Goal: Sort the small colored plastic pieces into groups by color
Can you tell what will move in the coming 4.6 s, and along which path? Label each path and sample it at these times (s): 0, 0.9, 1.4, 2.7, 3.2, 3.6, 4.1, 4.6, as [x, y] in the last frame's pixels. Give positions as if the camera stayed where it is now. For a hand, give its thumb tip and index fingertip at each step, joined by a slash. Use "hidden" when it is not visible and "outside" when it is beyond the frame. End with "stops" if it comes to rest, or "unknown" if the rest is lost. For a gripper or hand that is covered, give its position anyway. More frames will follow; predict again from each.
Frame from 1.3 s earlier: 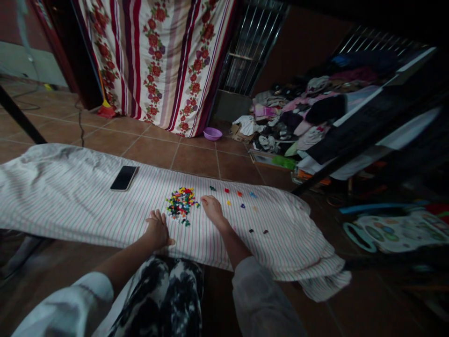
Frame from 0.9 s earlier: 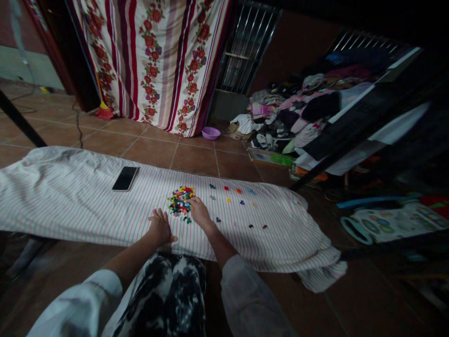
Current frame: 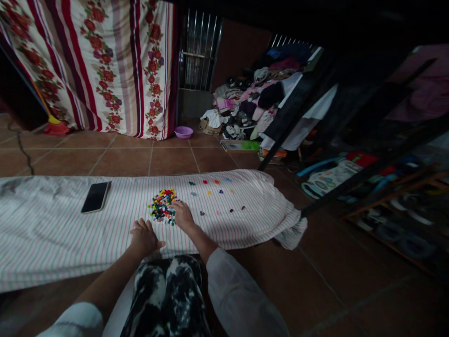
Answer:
small yellow plastic piece: hidden hidden [167, 201] [209, 193] stops
right hand: [177, 212]/[168, 207] [170, 203]/[168, 203] [169, 202]/[168, 204] [213, 196]/[209, 192] [214, 196]/[208, 189] [214, 195]/[209, 189] [197, 195]/[191, 193] [181, 201]/[177, 200]

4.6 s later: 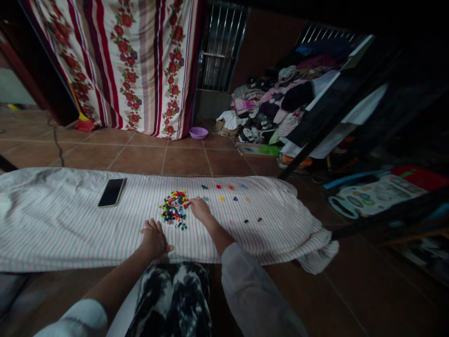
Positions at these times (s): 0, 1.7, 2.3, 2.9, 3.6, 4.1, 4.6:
small purple plastic piece: [189, 203] [237, 198] stops
right hand: [192, 205]/[188, 204] [240, 200]/[235, 198] [238, 202]/[234, 197] [220, 199]/[215, 195] [172, 200]/[166, 200] [174, 208]/[172, 206] [179, 211]/[175, 210]

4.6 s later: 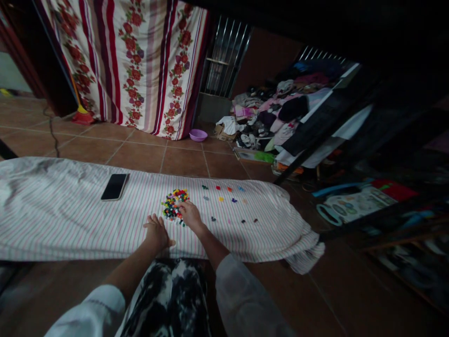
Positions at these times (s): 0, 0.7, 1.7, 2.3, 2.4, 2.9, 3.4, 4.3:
small pink plastic piece: [178, 207] [231, 219] stops
right hand: [182, 209]/[177, 208] [234, 222]/[229, 219] [235, 226]/[231, 220] [210, 221]/[204, 218] [201, 218]/[194, 215] [179, 201]/[174, 199] [177, 195]/[173, 195] [175, 199]/[172, 198]

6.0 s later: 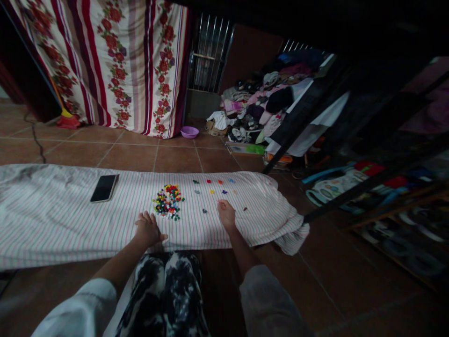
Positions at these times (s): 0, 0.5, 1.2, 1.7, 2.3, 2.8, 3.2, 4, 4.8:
small pink plastic piece: [205, 207] [222, 211] stops
small black plastic piece: hidden hidden hidden hidden hidden hidden hidden [174, 211] [234, 212]

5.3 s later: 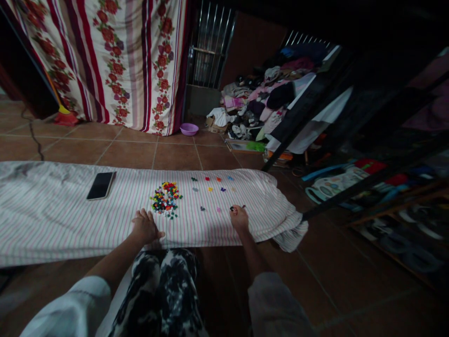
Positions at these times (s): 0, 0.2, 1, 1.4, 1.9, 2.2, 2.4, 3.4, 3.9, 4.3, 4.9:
small black plastic piece: hidden hidden hidden hidden hidden hidden hidden [175, 203] [195, 209] [226, 211] [231, 212]
right hand: [232, 212]/[231, 208] [232, 211]/[232, 207] [231, 209]/[230, 206] [200, 212]/[196, 210] [175, 209]/[173, 207] [175, 208]/[173, 205] [175, 209]/[173, 205] [175, 207]/[173, 205] [196, 213]/[194, 210] [227, 214]/[225, 211] [234, 215]/[232, 211]

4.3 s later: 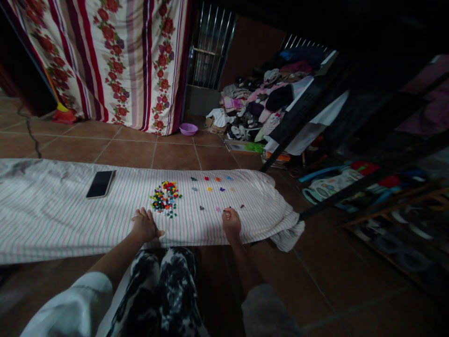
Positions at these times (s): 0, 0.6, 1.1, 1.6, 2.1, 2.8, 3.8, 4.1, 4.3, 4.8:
small dark plastic piece: hidden hidden hidden hidden hidden hidden hidden [163, 200] [163, 200] [175, 206]
right hand: [226, 213]/[224, 211] [233, 215]/[231, 210] [229, 212]/[230, 207] [230, 210]/[228, 209] [229, 210]/[230, 208] [186, 212]/[180, 211] [166, 205]/[164, 206] [165, 206]/[164, 206] [164, 205]/[162, 204] [179, 210]/[174, 206]

